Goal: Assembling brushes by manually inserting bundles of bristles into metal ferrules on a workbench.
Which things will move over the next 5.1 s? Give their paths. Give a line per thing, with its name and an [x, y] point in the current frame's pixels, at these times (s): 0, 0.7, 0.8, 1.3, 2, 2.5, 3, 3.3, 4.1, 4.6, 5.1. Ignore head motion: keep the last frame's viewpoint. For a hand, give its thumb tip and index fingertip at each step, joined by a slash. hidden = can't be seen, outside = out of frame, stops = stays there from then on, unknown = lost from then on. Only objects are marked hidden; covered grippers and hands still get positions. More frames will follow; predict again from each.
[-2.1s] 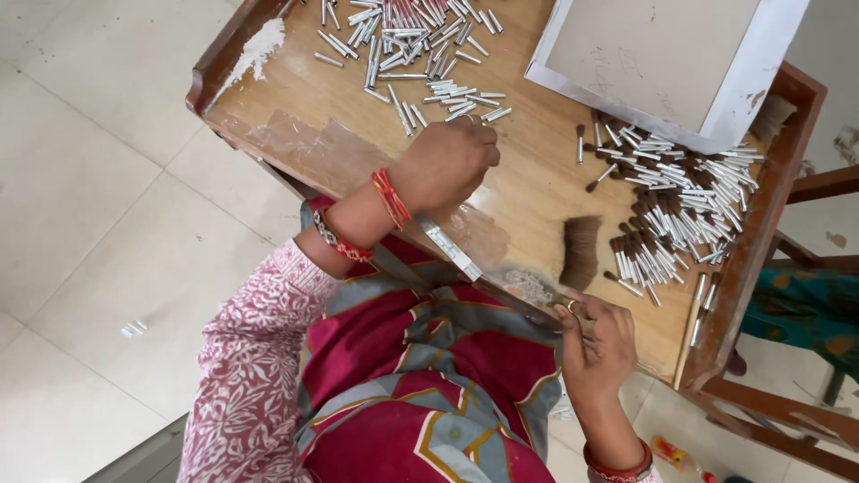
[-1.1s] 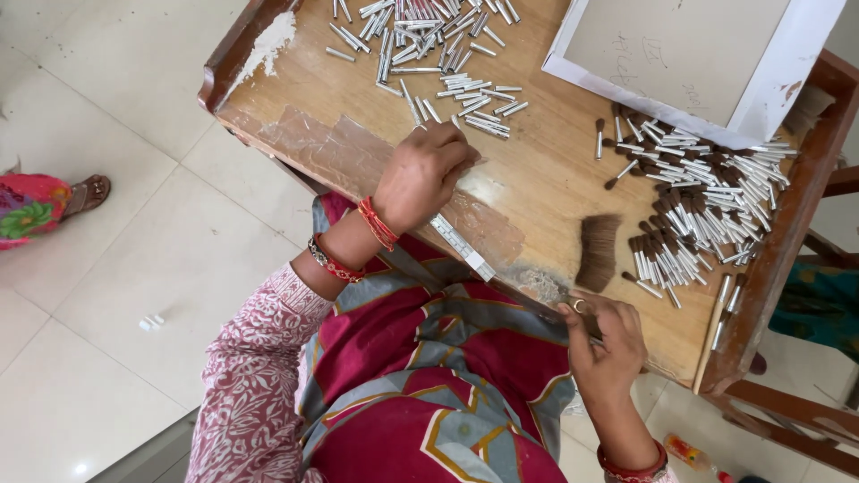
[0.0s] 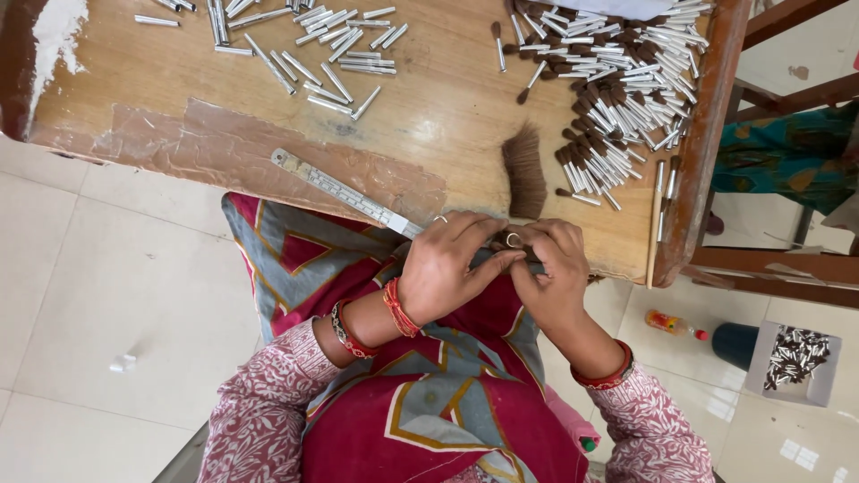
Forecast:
silver metal ferrule: hidden hidden hidden hidden hidden hidden hidden hidden [460, 215] [492, 281] [489, 290]
small tuft of brown bristles: [514, 240] [510, 232] [510, 233] [519, 256] [507, 281] [504, 286] [493, 284] [505, 275] [495, 267] [508, 287] [503, 296]
left hand: [514, 257]/[500, 225] [499, 247]/[499, 227] [499, 248]/[498, 230] [500, 272]/[504, 258] [496, 285]/[504, 285] [484, 283]/[482, 284] [484, 286]/[485, 286] [378, 115]/[377, 117] [446, 213]/[450, 200] [476, 273]/[480, 265] [474, 278]/[477, 274]
right hand: [518, 255]/[517, 232] [508, 246]/[513, 220] [510, 244]/[511, 223] [534, 255]/[534, 244] [521, 286]/[522, 273] [499, 299]/[499, 266] [500, 287]/[495, 274] [515, 281]/[514, 269] [515, 276]/[512, 267] [518, 289]/[519, 279] [510, 293]/[510, 283]

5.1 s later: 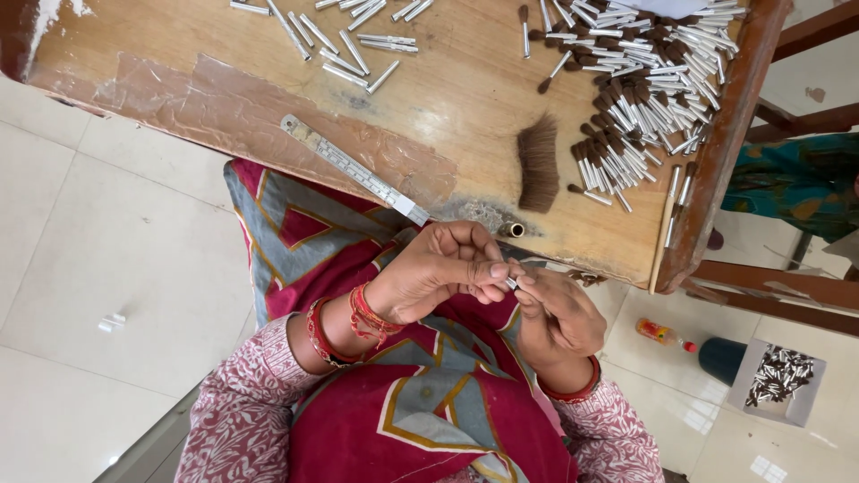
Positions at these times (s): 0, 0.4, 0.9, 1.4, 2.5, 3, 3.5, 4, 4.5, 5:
thin wooden stick: [664, 229] [664, 229] [664, 229] [664, 229] [664, 229] [664, 229] [671, 227] [544, 265] [567, 257] [658, 225]
silver metal ferrule: [506, 279] [507, 258] [507, 264] [506, 256] [513, 261] [485, 224] [481, 206] [498, 216] [497, 202] [523, 238]
small tuft of brown bristles: [519, 286] [519, 264] [520, 270] [527, 271] [534, 265] [507, 238] [503, 221] [499, 203] [495, 186] [506, 213]
left hand: [493, 265]/[495, 262] [493, 251]/[490, 244] [494, 257]/[491, 250] [492, 256]/[492, 241] [496, 260]/[493, 251] [484, 231]/[490, 219] [478, 209]/[485, 197] [491, 220]/[493, 208] [493, 215]/[497, 200] [517, 251]/[513, 232]
right hand: [527, 284]/[529, 274] [526, 271]/[526, 253] [521, 277]/[524, 252] [528, 286]/[541, 252] [516, 291]/[544, 252] [632, 220]/[653, 208] [655, 212]/[668, 198] [529, 261]/[525, 240] [565, 256]/[563, 233] [557, 237]/[562, 222]

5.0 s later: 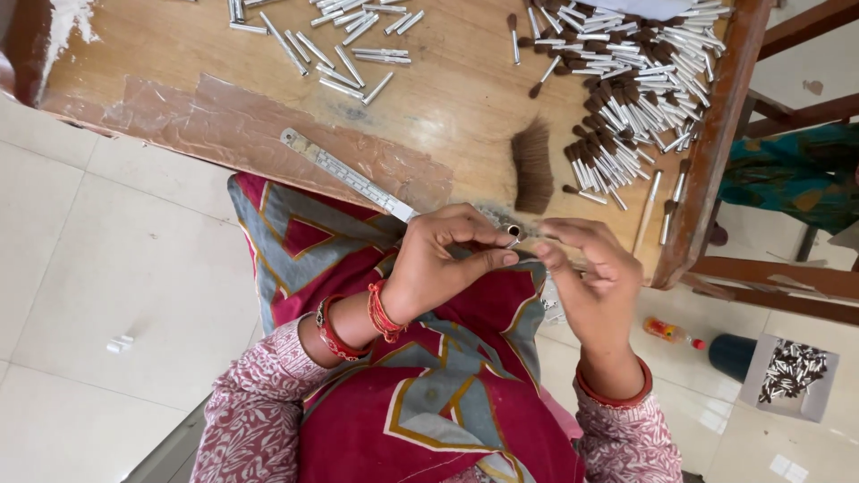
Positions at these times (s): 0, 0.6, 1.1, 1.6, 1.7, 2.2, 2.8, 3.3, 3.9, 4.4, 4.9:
silver metal ferrule: [514, 244] [519, 251] [503, 256] [458, 247] [450, 240] [444, 233] [629, 176] hidden hidden hidden hidden
small tuft of brown bristles: [496, 221] [510, 251] [495, 258] [444, 237] [438, 232] [431, 226] hidden hidden hidden hidden hidden
left hand: [508, 257]/[504, 239] [506, 266]/[506, 250] [492, 278]/[487, 254] [395, 233]/[400, 209] [384, 228]/[395, 201] [384, 230]/[399, 202] [521, 175]/[514, 134] [542, 194]/[555, 154] [542, 208]/[580, 135] [545, 188]/[586, 128] [485, 194]/[487, 153]
right hand: [547, 242]/[551, 227] [523, 252]/[524, 242] [505, 268]/[507, 257] [462, 255]/[461, 239] [456, 251]/[454, 235] [452, 248]/[446, 230] [625, 191]/[633, 177] [579, 243]/[553, 224] [553, 242]/[553, 232] [553, 248]/[550, 238] [548, 249]/[541, 229]

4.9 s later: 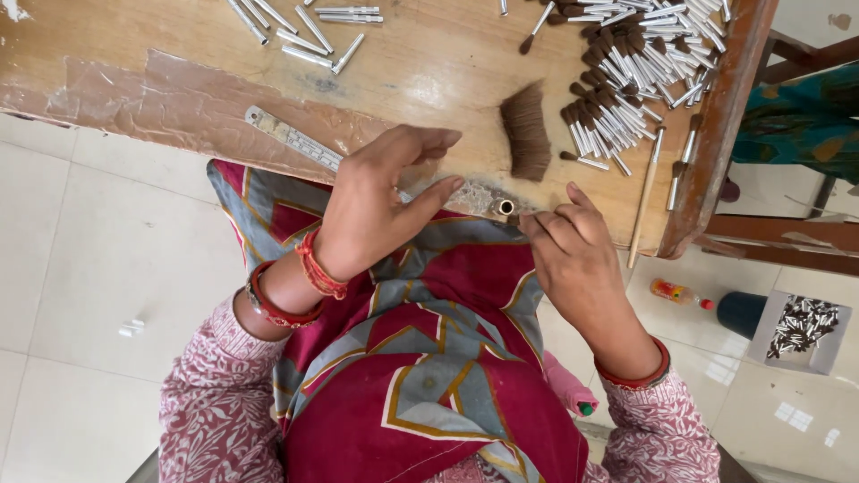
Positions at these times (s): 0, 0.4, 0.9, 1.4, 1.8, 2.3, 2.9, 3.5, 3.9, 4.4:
small brass cylinder mould: [505, 208] [505, 208] [505, 208] [505, 208] [509, 223] [506, 228] [505, 237] [509, 228] [523, 223] [513, 220]
small tuft of brown bristles: [523, 223] [512, 242] [513, 273] [518, 245] [511, 223] [506, 227] [505, 236] [507, 227] [523, 222] [513, 219]
left hand: [455, 185]/[454, 140] [488, 264]/[489, 240] [497, 271]/[503, 271] [478, 240]/[478, 221] [490, 232]/[504, 210] [488, 237]/[502, 201] [486, 249]/[500, 184] [341, 94]/[349, 81] [468, 217]/[455, 194] [514, 242]/[500, 206]
right hand: [532, 235]/[523, 215] [518, 258]/[517, 245] [504, 284]/[515, 255] [531, 255]/[535, 246] [528, 230]/[528, 220] [510, 245]/[522, 211] [501, 248]/[507, 223] [504, 236]/[509, 219] [510, 226]/[519, 211] [520, 236]/[519, 208]

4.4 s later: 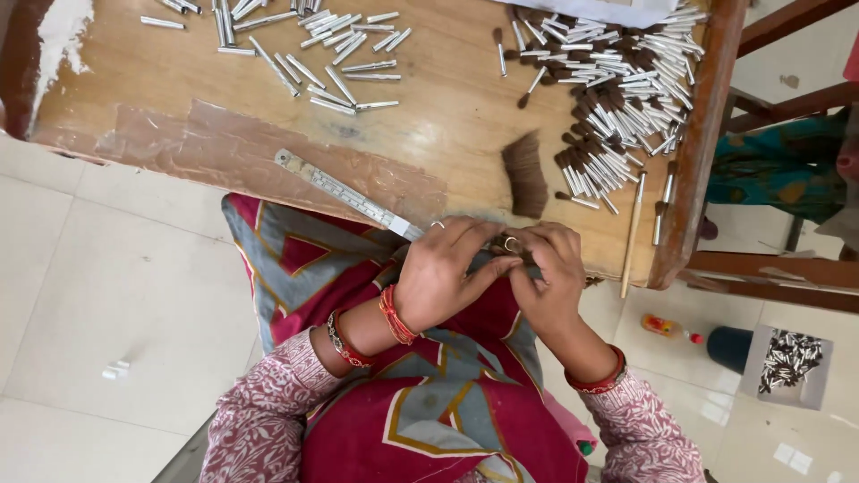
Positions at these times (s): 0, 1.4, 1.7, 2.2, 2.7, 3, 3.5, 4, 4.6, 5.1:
small tuft of brown bristles: [510, 243] hidden hidden [513, 260] [511, 282] [515, 278] [500, 287] [495, 291] [519, 286] [502, 275]
left hand: [511, 263]/[498, 230] [492, 264]/[492, 245] [494, 271]/[491, 253] [493, 272]/[499, 264] [495, 279]/[508, 282] [494, 276]/[500, 279] [486, 298]/[488, 293] [487, 291]/[487, 293] [315, 48]/[315, 38] [470, 268]/[492, 240]
right hand: [516, 261]/[515, 234] [512, 255]/[517, 238] [517, 252]/[517, 236] [538, 260]/[538, 249] [523, 281]/[524, 270] [533, 281]/[532, 268] [500, 307]/[502, 276] [507, 297]/[502, 284] [532, 290]/[533, 278] [520, 289]/[522, 277]

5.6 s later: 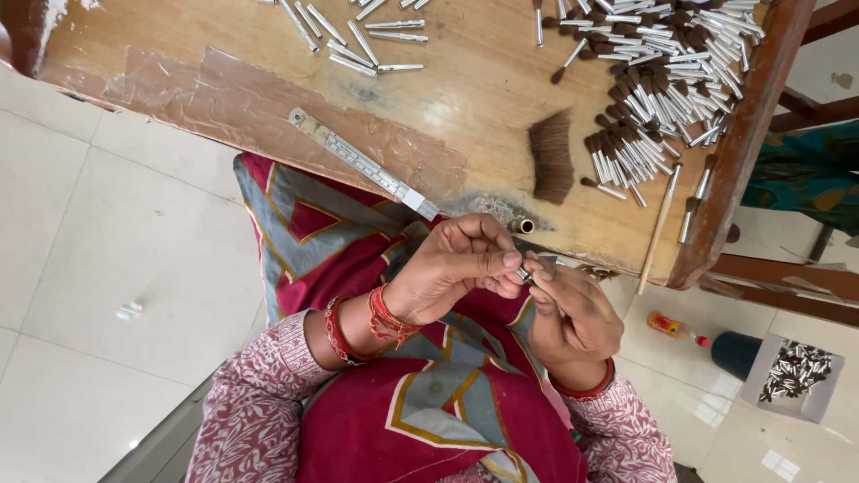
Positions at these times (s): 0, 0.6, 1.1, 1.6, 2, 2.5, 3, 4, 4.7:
thin wooden stick: [658, 229] [658, 229] [658, 229] [658, 229] [658, 229] [658, 229] [658, 229] [552, 265] [561, 254]
silver metal ferrule: [518, 271] [512, 260] [516, 262] [512, 259] [516, 265] [521, 263] [514, 264] [489, 198] [496, 196]
small tuft of brown bristles: [532, 278] [525, 267] [531, 268] [536, 273] [536, 276] [542, 269] hidden hidden [493, 180]
left hand: [503, 255]/[509, 252] [501, 250]/[501, 246] [500, 253]/[501, 244] [499, 258]/[498, 244] [501, 260]/[503, 252] [500, 258]/[503, 248] [508, 268]/[513, 254] [482, 204]/[482, 195] [491, 210]/[493, 196]
right hand: [538, 280]/[543, 272] [527, 270]/[533, 254] [529, 275]/[532, 250] [523, 293]/[549, 247] [534, 283]/[545, 259] [517, 294]/[545, 262] [520, 274]/[536, 258] [541, 261]/[538, 239] [570, 257]/[567, 229]

